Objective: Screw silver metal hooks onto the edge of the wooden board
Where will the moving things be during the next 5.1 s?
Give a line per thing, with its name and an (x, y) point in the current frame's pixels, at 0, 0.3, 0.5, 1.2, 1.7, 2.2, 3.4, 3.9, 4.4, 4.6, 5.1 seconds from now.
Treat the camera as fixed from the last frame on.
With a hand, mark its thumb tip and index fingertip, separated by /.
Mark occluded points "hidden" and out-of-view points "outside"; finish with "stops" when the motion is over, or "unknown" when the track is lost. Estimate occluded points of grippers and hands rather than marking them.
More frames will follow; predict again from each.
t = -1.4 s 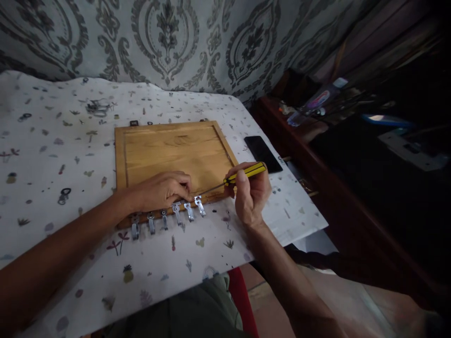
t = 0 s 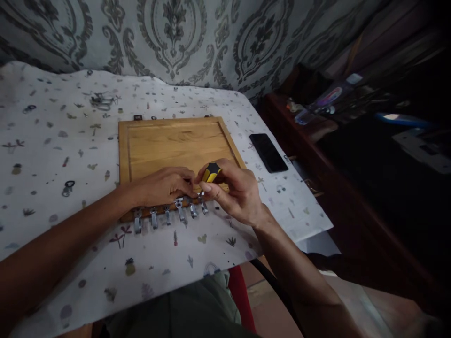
yellow and black screwdriver: (209, 177) (214, 173) (218, 173) (224, 174) (226, 175) (226, 176) (218, 203) (253, 170) (235, 178) (233, 178) (228, 175)
right hand: (198, 185)/(202, 181) (205, 177)/(209, 176) (205, 179)/(221, 175) (212, 179)/(221, 176) (216, 179)/(221, 177) (217, 181)/(227, 178) (204, 207)/(209, 209) (260, 161)/(243, 162) (242, 169)/(235, 172) (238, 170)/(234, 173) (229, 174)/(228, 161)

